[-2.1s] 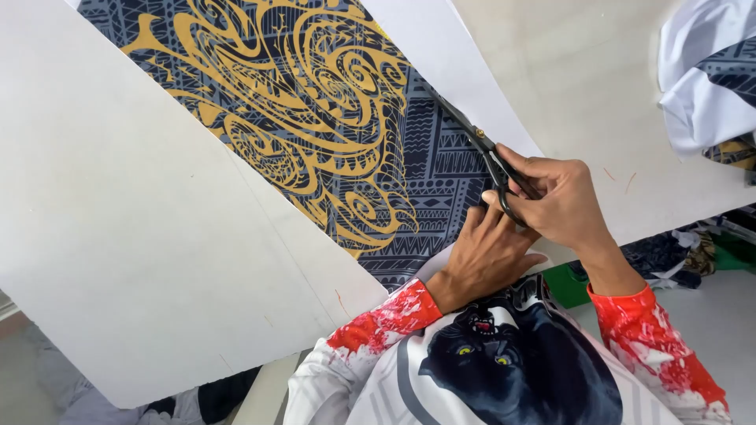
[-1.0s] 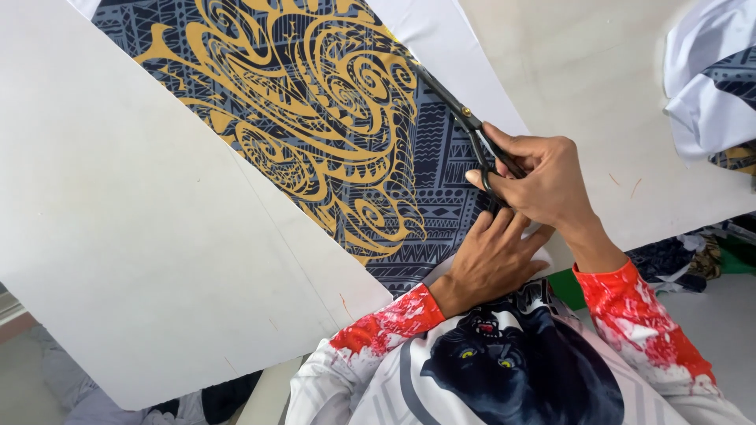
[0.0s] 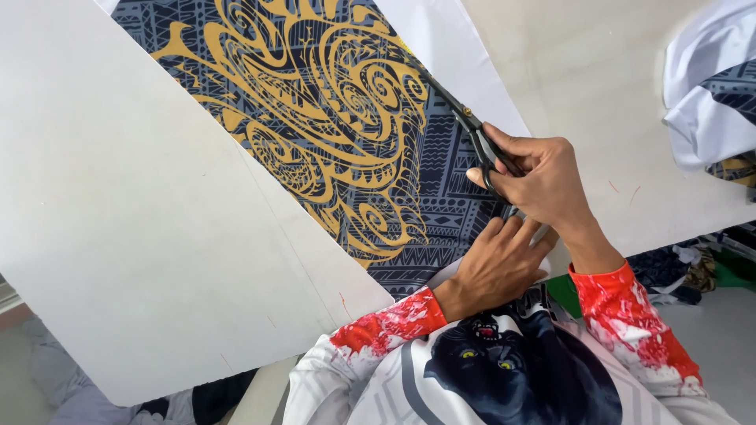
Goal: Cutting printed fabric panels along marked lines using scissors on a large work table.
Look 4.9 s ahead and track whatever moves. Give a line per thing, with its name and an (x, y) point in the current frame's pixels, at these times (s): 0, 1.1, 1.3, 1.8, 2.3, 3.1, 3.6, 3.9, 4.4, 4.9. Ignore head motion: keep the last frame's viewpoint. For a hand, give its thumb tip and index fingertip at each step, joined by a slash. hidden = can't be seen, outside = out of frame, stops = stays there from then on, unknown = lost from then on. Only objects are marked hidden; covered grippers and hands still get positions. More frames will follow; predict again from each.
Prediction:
black tailor scissors: (471, 120) (452, 97) (448, 90) (438, 75) (421, 59) (389, 28) (394, 34) (381, 20) outside outside
navy and gold fabric panel: (327, 132) (327, 131) (326, 129) (329, 129) (327, 129) (325, 123) (326, 123) (326, 120) (326, 120) (333, 116)
left hand: (544, 272)/(548, 235) (542, 267)/(547, 238) (540, 266)/(542, 241) (540, 265)/(536, 247) (533, 247)/(521, 257) (525, 252)/(520, 262) (524, 255)/(527, 257) (522, 251)/(520, 259) (524, 252)/(526, 251) (524, 255)/(536, 246)
right hand: (477, 176)/(485, 129) (455, 155)/(467, 104) (457, 145)/(460, 101) (450, 129)/(451, 86) (429, 116)/(433, 72) (387, 80)/(402, 36) (394, 91)/(411, 47) (378, 69)/(394, 26) (386, 35)/(387, 14) (367, 17)/(396, 34)

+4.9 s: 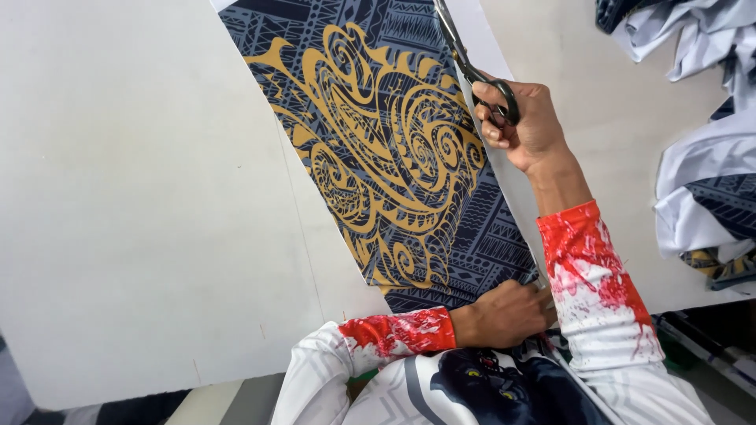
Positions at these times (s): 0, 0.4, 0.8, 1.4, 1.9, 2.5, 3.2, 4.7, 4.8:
black tailor scissors: (462, 59) (446, 46) (436, 43) (428, 16) (423, 1) outside (531, 49) (371, 405) (366, 405)
navy and gold fabric panel: (384, 151) (394, 147) (399, 145) (408, 147) (411, 144) (412, 143) (377, 206) (233, 313) (230, 313)
short white fabric strip: hidden hidden hidden hidden hidden hidden (426, 22) (334, 280) (337, 276)
left hand: (535, 321)/(546, 315) (531, 320)/(555, 309) (530, 322)/(547, 312) (533, 326)/(549, 314) (531, 326)/(546, 314) (532, 327)/(544, 319) (367, 334)/(359, 324) (228, 348)/(194, 311) (230, 349)/(196, 311)
right hand: (474, 89)/(493, 110) (463, 70)/(474, 84) (447, 66)/(457, 73) (441, 32)/(454, 37) (437, 12)/(433, 7) outside (541, 65)/(544, 83) outside/(379, 415) outside/(375, 415)

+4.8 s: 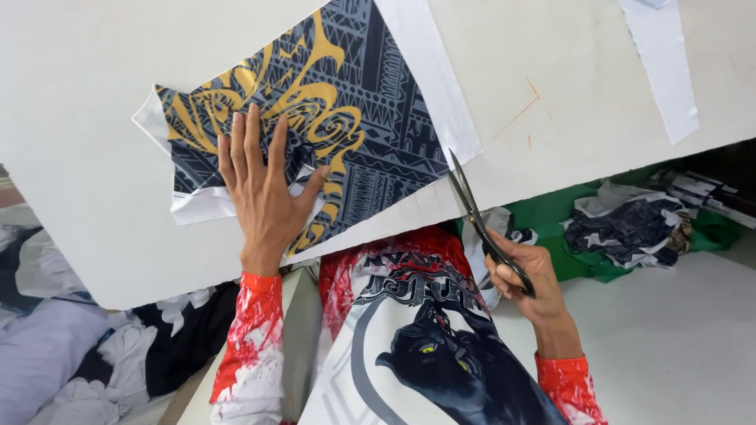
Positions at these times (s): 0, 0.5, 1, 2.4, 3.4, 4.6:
black tailor scissors: (477, 222) (476, 213) (467, 194) (453, 139) (435, 99) (417, 56)
right hand: (498, 270)/(487, 233) (481, 262)/(485, 219) (473, 245)/(477, 204) (482, 177)/(469, 151) (465, 133)/(449, 112) (428, 112)/(431, 69)

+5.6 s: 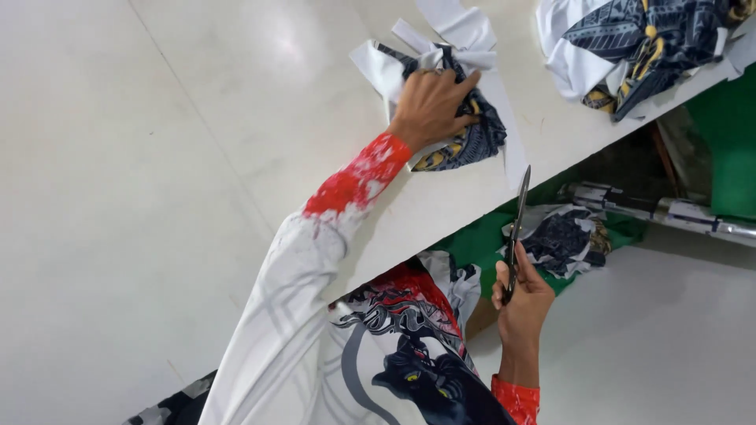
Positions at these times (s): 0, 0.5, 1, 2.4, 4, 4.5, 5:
black tailor scissors: (515, 234) (494, 112) (458, 81) (429, 108) (601, 60) stops
navy and gold fabric panel: (455, 118) (162, 317) (113, 382) outside hidden hidden hidden
long white fabric strip: (467, 35) (224, 187) hidden hidden hidden hidden hidden
short white fabric strip: (508, 124) (185, 252) hidden hidden hidden hidden hidden
white sheet with two printed panels: (455, 283) (455, 283) (455, 283) (455, 283) (446, 288) (410, 281) (456, 308)
left hand: (477, 120)/(478, 75) (173, 311)/(131, 296) (144, 333)/(122, 329) outside unknown
right hand: (500, 266)/(517, 247) (482, 174)/(497, 144) (417, 159)/(431, 130) (525, 125)/(538, 86) (506, 269)/(502, 270) (440, 271)/(441, 277) (493, 324)/(499, 320)

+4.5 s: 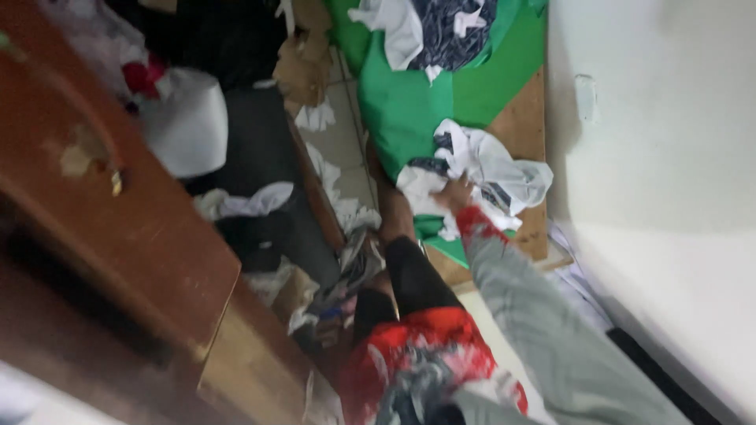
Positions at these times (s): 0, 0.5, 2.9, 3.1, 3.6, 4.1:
white sheet with two printed panels: (435, 195) (486, 215) outside outside outside outside
right hand: (428, 190)/(439, 177) (522, 199)/(520, 189) outside outside outside outside

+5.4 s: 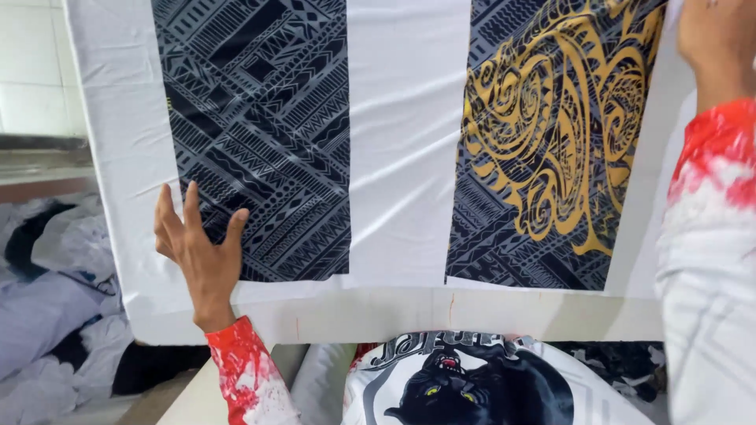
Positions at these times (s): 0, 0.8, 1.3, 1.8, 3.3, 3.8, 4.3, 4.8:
black tailor scissors: (0, 0) (0, 0) (651, 309) hidden (266, 353) (262, 318) stops
white sheet with two printed panels: (404, 148) (389, 152) (382, 174) (373, 184) (266, 269) stops
left hand: (239, 208)/(193, 182) (237, 254)/(188, 229) (154, 279)/(124, 268) (101, 275)/(103, 264) (173, 289)/(102, 235) (163, 294)/(103, 240) (164, 300)/(95, 240) (172, 303)/(96, 238)

